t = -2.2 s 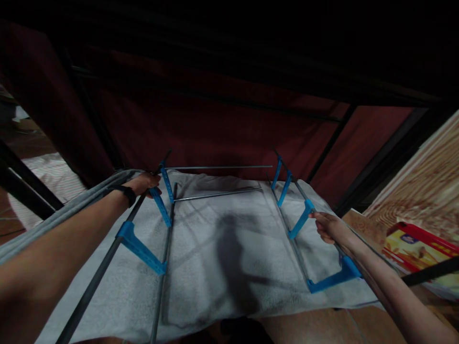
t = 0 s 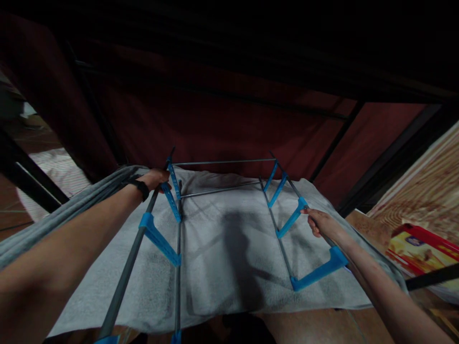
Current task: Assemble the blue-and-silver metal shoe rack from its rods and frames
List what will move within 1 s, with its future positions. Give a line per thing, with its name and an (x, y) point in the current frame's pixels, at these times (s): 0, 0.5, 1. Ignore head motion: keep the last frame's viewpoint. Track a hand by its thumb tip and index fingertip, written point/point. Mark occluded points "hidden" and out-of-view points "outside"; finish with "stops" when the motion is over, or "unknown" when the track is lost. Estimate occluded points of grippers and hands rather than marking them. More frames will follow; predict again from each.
blue-and-silver side frame with two attached rods: (162, 234) (160, 239) (191, 250)
left hand: (172, 175)/(171, 180) (144, 167)/(145, 176) (163, 216)/(171, 218)

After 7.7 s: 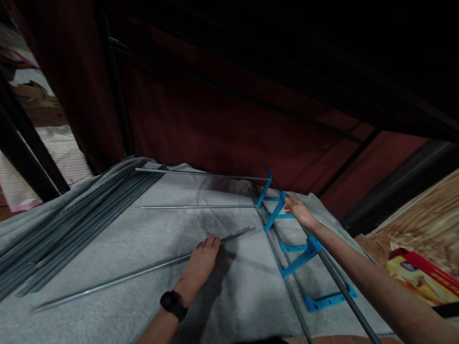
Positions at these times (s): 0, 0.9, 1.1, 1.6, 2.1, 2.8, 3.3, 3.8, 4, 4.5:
silver metal rod: (154, 268) (199, 220) (195, 207) (189, 194) (194, 207) (194, 206) (192, 206) (193, 204) (192, 201) (198, 207)
left hand: (211, 250)/(221, 244) (245, 211)/(248, 207) (244, 206)/(247, 206) (251, 201)/(253, 202) (256, 203)/(253, 203) (257, 200)/(254, 205) (261, 205)/(256, 203) (263, 202)/(260, 201) (265, 202)/(261, 201) (257, 205)/(259, 197)

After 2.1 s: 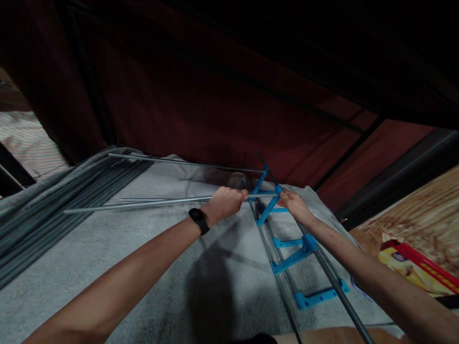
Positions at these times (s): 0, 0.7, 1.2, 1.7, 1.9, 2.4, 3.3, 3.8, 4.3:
left hand: (245, 198)/(242, 198) (246, 195)/(243, 200) (250, 200)/(246, 198) (253, 198)/(250, 196) (255, 197)/(251, 196) (246, 200)/(249, 191) (222, 201)/(214, 198) stops
right hand: (279, 193)/(273, 192) (279, 193)/(274, 192) (278, 193)/(272, 194) (280, 193)/(274, 193) (282, 193)/(276, 195) (278, 193)/(273, 196) (274, 200)/(276, 186) (267, 198)/(263, 198) (271, 198)/(266, 186)

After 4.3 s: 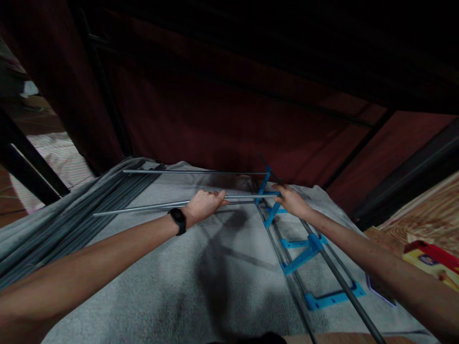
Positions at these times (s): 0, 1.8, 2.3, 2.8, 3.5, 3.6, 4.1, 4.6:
silver metal rod: (188, 204) (214, 201) (205, 197) (198, 202) (188, 206) (189, 205) (188, 206) (185, 210)
silver metal rod: hidden (56, 307) (61, 283) (120, 266) (179, 250) (180, 249) (180, 250) (176, 241)
left hand: (227, 203)/(221, 200) outside outside/(38, 319) unknown
right hand: (276, 199)/(271, 187) (275, 199)/(278, 194) (274, 199)/(283, 199) (272, 198)/(279, 197) (271, 198)/(278, 196) (272, 198)/(278, 196) (271, 199)/(277, 196) (274, 192)/(279, 200)

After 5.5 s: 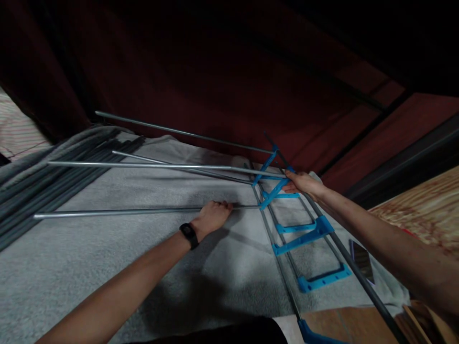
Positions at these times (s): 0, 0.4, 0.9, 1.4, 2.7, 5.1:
silver metal rod: (172, 167) (174, 159) (180, 154) (179, 148) (175, 149) (214, 171)
silver metal rod: (152, 210) (160, 202) (167, 211) (163, 205) (173, 202) (200, 211)
left hand: (225, 211)/(228, 210) (226, 208)/(228, 207) (230, 209)/(228, 210) (238, 210)/(239, 207) (244, 208)/(240, 205) outside
right hand: (285, 172)/(285, 178) (287, 172)/(286, 177) (291, 173)/(288, 178) (291, 172)/(288, 180) (294, 173)/(290, 182) (283, 174)/(283, 181)

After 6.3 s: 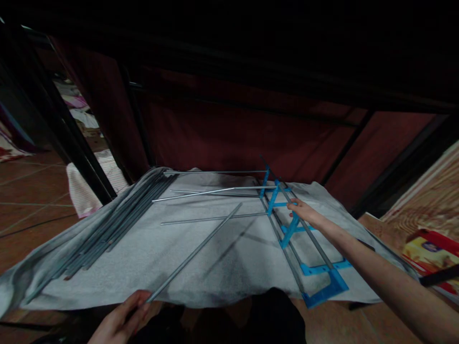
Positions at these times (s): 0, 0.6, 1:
silver metal rod: (169, 281) (191, 281) (196, 285)
left hand: (154, 306)/(157, 298) (191, 289)/(196, 280) (196, 290)/(203, 281)
right hand: (286, 204)/(287, 202) (295, 216)/(293, 218) (298, 214)/(293, 217)

